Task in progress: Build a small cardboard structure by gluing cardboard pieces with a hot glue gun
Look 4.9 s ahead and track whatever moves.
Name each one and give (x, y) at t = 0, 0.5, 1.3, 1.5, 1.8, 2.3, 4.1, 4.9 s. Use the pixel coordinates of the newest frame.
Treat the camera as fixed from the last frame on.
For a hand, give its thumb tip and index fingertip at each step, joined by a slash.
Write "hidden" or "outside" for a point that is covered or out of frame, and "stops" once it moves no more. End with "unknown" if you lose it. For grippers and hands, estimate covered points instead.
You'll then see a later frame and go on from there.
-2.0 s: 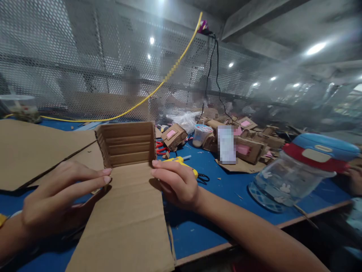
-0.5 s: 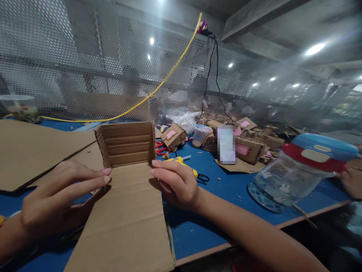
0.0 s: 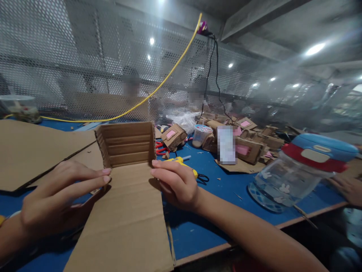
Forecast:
cardboard base with curved creased wall: (130, 186) (130, 186) (130, 187) (130, 186) (130, 186) (130, 186) (128, 190) (122, 179)
right hand: (159, 179)/(148, 175) (159, 179)/(149, 176) (159, 178)/(148, 176) (157, 179)/(147, 174) (158, 179)/(147, 174) (158, 179)/(148, 174) (157, 179)/(146, 174) (148, 188)/(144, 175)

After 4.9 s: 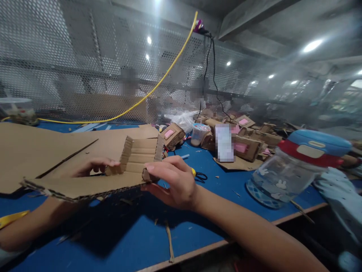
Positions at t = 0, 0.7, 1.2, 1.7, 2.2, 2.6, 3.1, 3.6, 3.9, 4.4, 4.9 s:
cardboard base with curved creased wall: (118, 179) (119, 186) (127, 185) (127, 185) (129, 187) (134, 175) (126, 166) stops
right hand: (144, 187)/(140, 174) (151, 173)/(142, 167) (152, 170)/(144, 167) (153, 171)/(141, 167) (154, 168)/(141, 161) (153, 167)/(155, 142) (157, 162)/(148, 161) (155, 164)/(149, 170) stops

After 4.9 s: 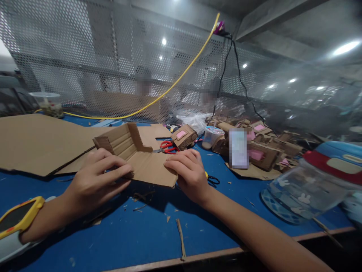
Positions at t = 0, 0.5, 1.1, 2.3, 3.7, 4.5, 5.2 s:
left hand: (126, 172)/(134, 172) (125, 170)/(134, 173) (125, 170)/(134, 172) (129, 173)/(132, 172) (129, 172)/(133, 171) (121, 172)/(126, 176) (126, 170)/(119, 177)

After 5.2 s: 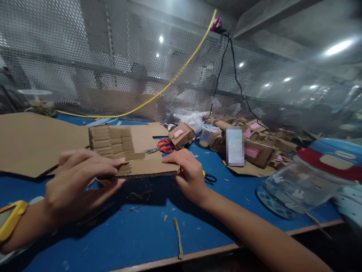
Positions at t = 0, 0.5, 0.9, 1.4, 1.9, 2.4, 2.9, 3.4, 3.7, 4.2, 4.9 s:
left hand: (121, 170)/(115, 177) (111, 163)/(117, 170) (109, 165)/(119, 171) (110, 166)/(117, 175) (124, 165)/(126, 163) (120, 165)/(124, 163) (115, 162)/(126, 164) (110, 161)/(121, 166) (118, 161)/(117, 169) (121, 165)/(110, 175) (122, 165)/(99, 183)

